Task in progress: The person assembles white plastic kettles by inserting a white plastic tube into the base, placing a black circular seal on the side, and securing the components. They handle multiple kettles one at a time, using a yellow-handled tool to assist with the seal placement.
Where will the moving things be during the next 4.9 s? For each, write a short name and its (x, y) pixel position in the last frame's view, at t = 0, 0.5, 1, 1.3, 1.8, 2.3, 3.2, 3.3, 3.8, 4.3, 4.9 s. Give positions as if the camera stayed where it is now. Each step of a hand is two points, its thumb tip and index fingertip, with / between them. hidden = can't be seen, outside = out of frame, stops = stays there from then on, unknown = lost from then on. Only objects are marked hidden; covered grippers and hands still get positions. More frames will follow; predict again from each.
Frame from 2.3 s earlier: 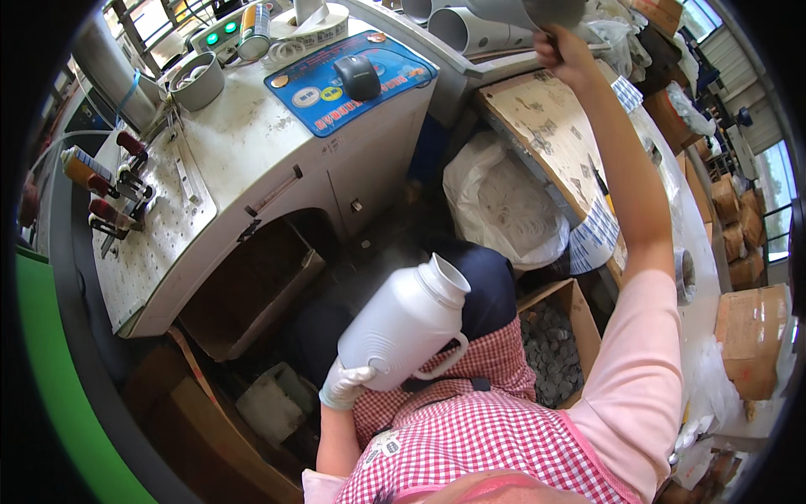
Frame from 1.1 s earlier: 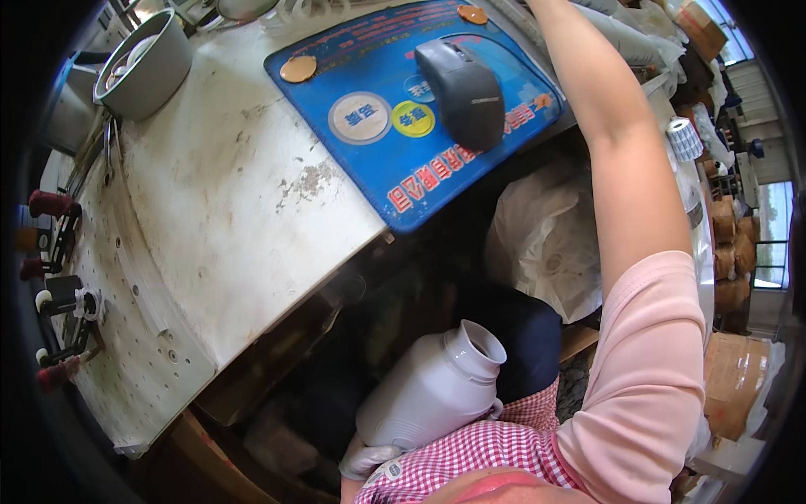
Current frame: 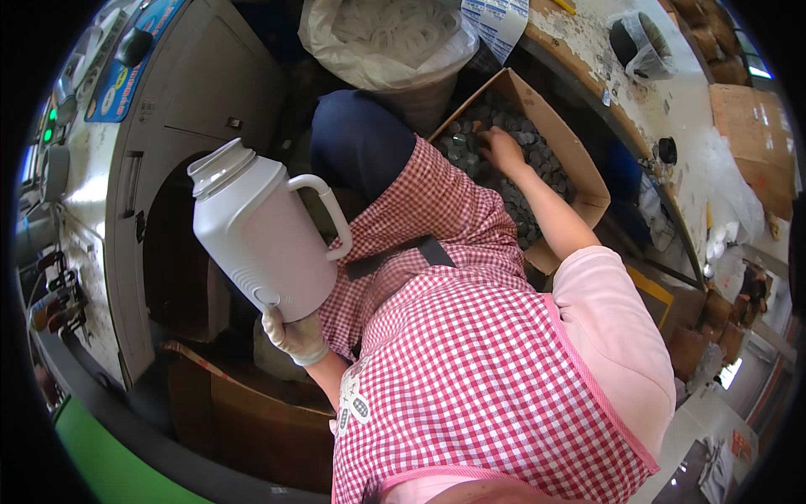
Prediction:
white plastic kettle: (264, 236) (270, 243) (257, 249) (260, 244) (259, 253) (251, 257) (258, 228) (256, 231) (260, 252) (272, 219) (321, 170)
dark round seal: hidden (414, 138) (300, 271) (304, 264) (300, 267) (268, 282) (258, 255) (259, 244) (270, 250) (294, 219) (252, 224)
yellow-handled knife: outside outside outside outside outside outside outside (436, 67) (430, 140) (424, 212) (496, 165)
left hand: (265, 314)/(263, 285) (295, 300)/(280, 274) (299, 286)/(288, 268) (302, 279)/(292, 263) (291, 278)/(271, 267) (281, 281)/(257, 270) (259, 280)/(254, 255) (260, 276)/(259, 250) (269, 279)/(273, 252) (309, 245)/(301, 224) (276, 213)/(263, 187)
right hand: (485, 148)/(481, 137) (429, 148)/(409, 132) (308, 266)/(308, 261) (307, 262)/(313, 257) (293, 260)/(318, 228) (276, 276)/(295, 231) outside (381, 18)/(354, 26) (323, 247)/(273, 249) (330, 239)/(321, 222) (456, 73)/(395, 60)

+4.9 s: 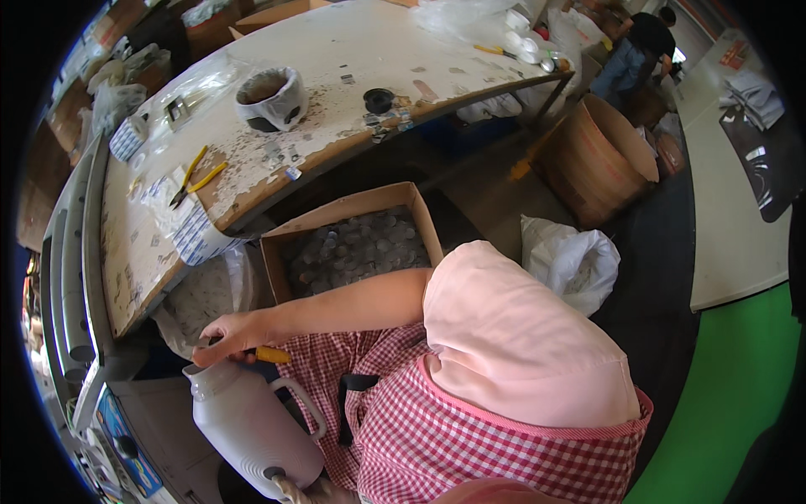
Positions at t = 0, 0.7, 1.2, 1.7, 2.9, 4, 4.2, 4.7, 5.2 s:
white plastic kettle: (252, 426) (246, 413) outside hidden hidden hidden hidden hidden hidden
white plastic kettle: hidden hidden hidden hidden hidden outside (307, 484) (305, 485) outside
dark round seal: (273, 475) (269, 450) outside hidden hidden hidden hidden hidden hidden
yellow-handled knife: (262, 354) (245, 365) (180, 303) (147, 260) (147, 260) (147, 260) (147, 260) (147, 260) (168, 395)
thin white plastic stick: hidden hidden hidden hidden hidden hidden (211, 449) outside outside
left hand: (275, 459)/(257, 453) (279, 482)/(266, 478) (342, 495)/(322, 499) unknown
right hand: (198, 355)/(203, 350) (205, 355)/(200, 337) (133, 309)/(134, 296) (195, 396)/(186, 396) (229, 413)/(230, 410) (283, 486)/(290, 489) (254, 465)/(260, 473) (179, 336)/(174, 333) (171, 378)/(174, 392)

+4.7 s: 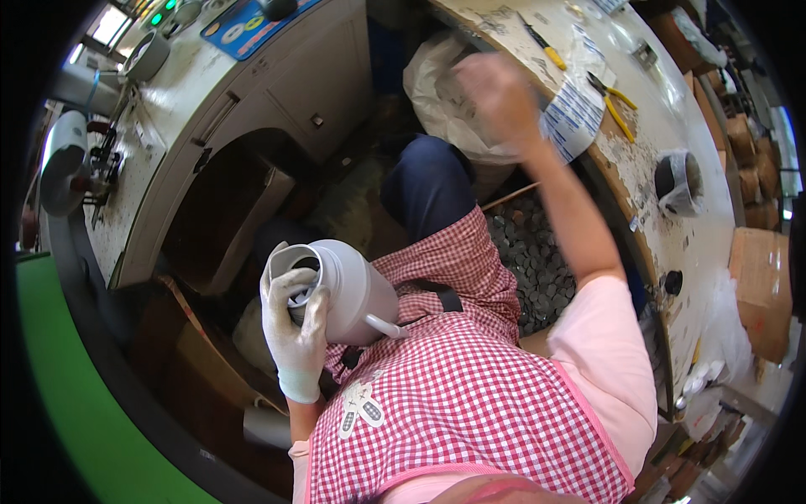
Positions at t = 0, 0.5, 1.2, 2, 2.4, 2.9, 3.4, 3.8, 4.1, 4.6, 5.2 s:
white plastic kettle: (340, 292) (254, 326) (267, 326) (198, 279) (177, 260) (217, 302) (232, 303) (236, 312) (234, 312) (240, 314) (243, 306)
yellow-handled knife: (543, 43) (409, 79) (380, 135) (349, 208) (466, 110) (555, 53) stops
thin white plastic stick: (300, 296) (255, 354) (349, 337) (214, 281) hidden hidden hidden hidden hidden hidden hidden
left hand: (327, 286)/(310, 270) (288, 357)/(252, 335) (344, 330)/(318, 326) (248, 274)/(203, 279) (209, 257)/(187, 275) (162, 321)/(144, 308) (197, 326)/(161, 309) (217, 330)/(166, 317) (257, 319)/(169, 313) (317, 309)/(205, 285) (322, 308)/(235, 266)
right hand: (474, 92)/(472, 81) (436, 87)/(408, 85) (327, 295)/(354, 284) (365, 173)/(361, 207) (573, 40)/(583, 49) (466, 102)/(468, 99) (469, 119)/(473, 115) (466, 115)/(477, 116) (453, 88)/(462, 81) (309, 314)/(274, 310) (305, 327)/(309, 300)

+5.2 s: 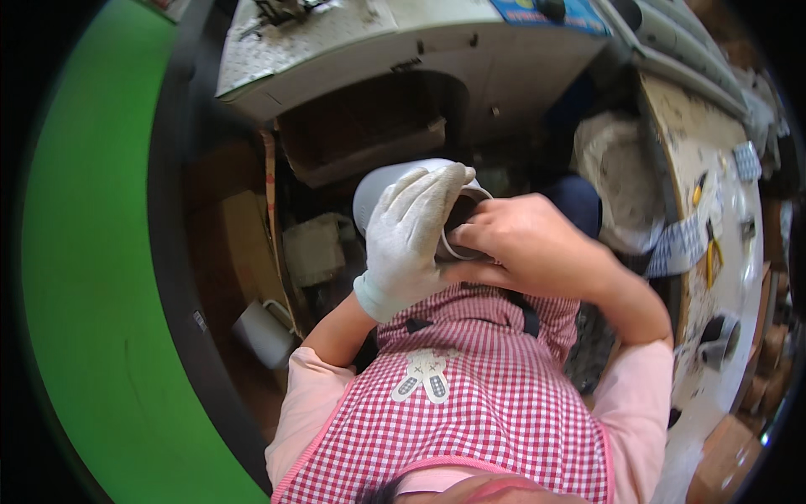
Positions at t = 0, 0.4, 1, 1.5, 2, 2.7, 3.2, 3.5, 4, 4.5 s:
white plastic kettle: (413, 205) (506, 175) (492, 201) (485, 198) (492, 195) (494, 198) (479, 204) (460, 180) (478, 201) (461, 193)
dark round seal: hidden hidden hidden hidden hidden hidden hidden hidden (602, 289) (481, 228)
left hand: (487, 257)/(461, 167) (408, 181)/(433, 194) (451, 222)/(471, 195) (435, 222)/(458, 197) (448, 213)/(462, 200) (458, 222)/(467, 211) (429, 212)/(435, 200) (424, 216)/(419, 194) (433, 225)/(448, 209) (459, 236)/(459, 219)
right hand: (461, 263)/(472, 244) (589, 129)/(570, 141) outside outside outside outside (629, 159)/(626, 164) (596, 303)/(598, 303) (605, 288)/(607, 285) (487, 228)/(492, 221)

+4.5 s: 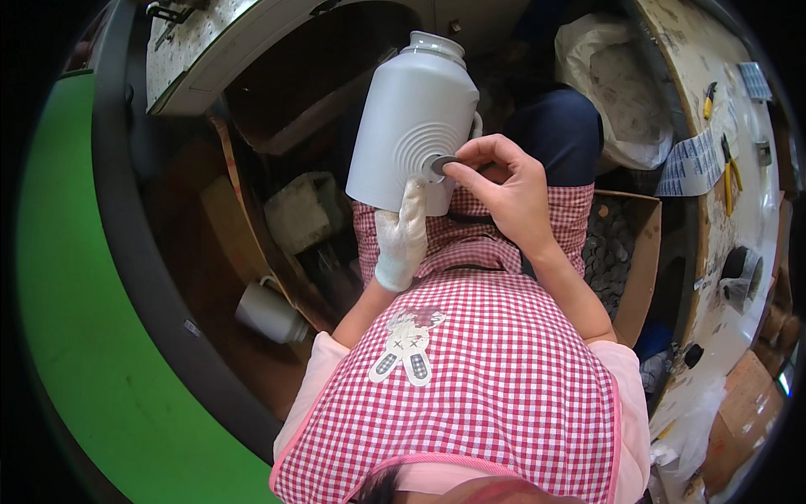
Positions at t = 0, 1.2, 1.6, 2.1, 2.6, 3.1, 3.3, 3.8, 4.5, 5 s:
white plastic kettle: (413, 129) (391, 135) (386, 135) (420, 114) (437, 102) (427, 106) (425, 109) (459, 139) (416, 126) (409, 134)
dark round seal: (443, 165) (403, 175) (388, 174) (368, 147) (418, 125) (404, 131) (406, 134) (421, 161) (413, 131) (424, 134)
yellow-handled knife: (709, 101) (709, 101) (709, 101) (708, 89) (548, 137) (454, 151) (455, 156) (611, 154) (470, 150) hidden
left hand: (418, 179)/(419, 158) (389, 176)/(377, 154) (394, 181)/(383, 161) (352, 166)/(363, 145) (403, 134)/(411, 123) (390, 140)/(403, 127) (396, 147)/(406, 130) (426, 170)/(420, 143) (393, 152)/(407, 134) (411, 160)/(420, 140)
right hand: (450, 164)/(456, 154) (407, 176)/(450, 155) (399, 176)/(443, 157) (697, 90)/(704, 93) (565, 125)/(539, 106) (473, 175)/(446, 136) (469, 184)/(446, 133) (621, 82)/(593, 64) (495, 149)/(469, 118) (462, 171)/(433, 140)

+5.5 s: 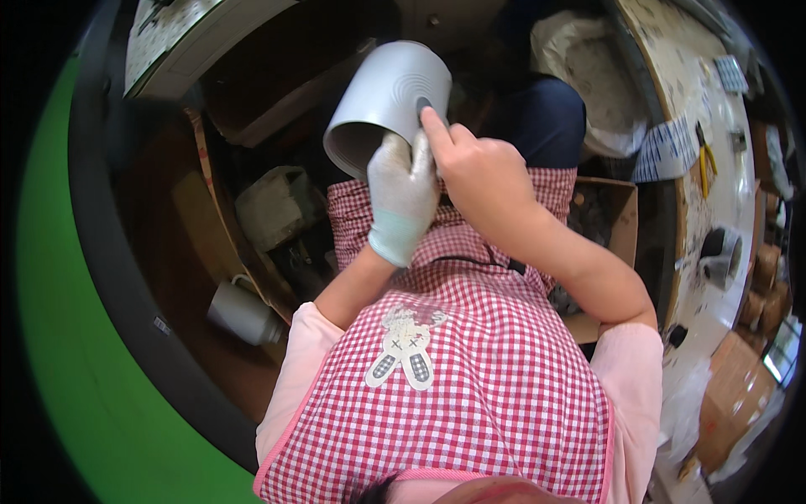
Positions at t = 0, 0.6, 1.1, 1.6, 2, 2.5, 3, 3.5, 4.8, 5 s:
white plastic kettle: (390, 107) (451, 99) (446, 127) hidden hidden hidden hidden hidden hidden hidden
white plastic kettle: hidden hidden hidden hidden hidden hidden outside (743, 91) (738, 128) (738, 128)
dark round seal: (424, 108) (395, 138) (403, 160) hidden hidden hidden hidden hidden hidden hidden
yellow-handled knife: hidden (553, 139) (600, 129) (674, 120) (693, 120) stops
left hand: (428, 133)/(427, 134) (388, 131)/(387, 119) (381, 140)/(366, 98) unknown
right hand: (459, 156)/(432, 113) (583, 75)/(542, 48) (602, 41)/(552, 42) (671, 71)/(686, 81) outside outside unknown

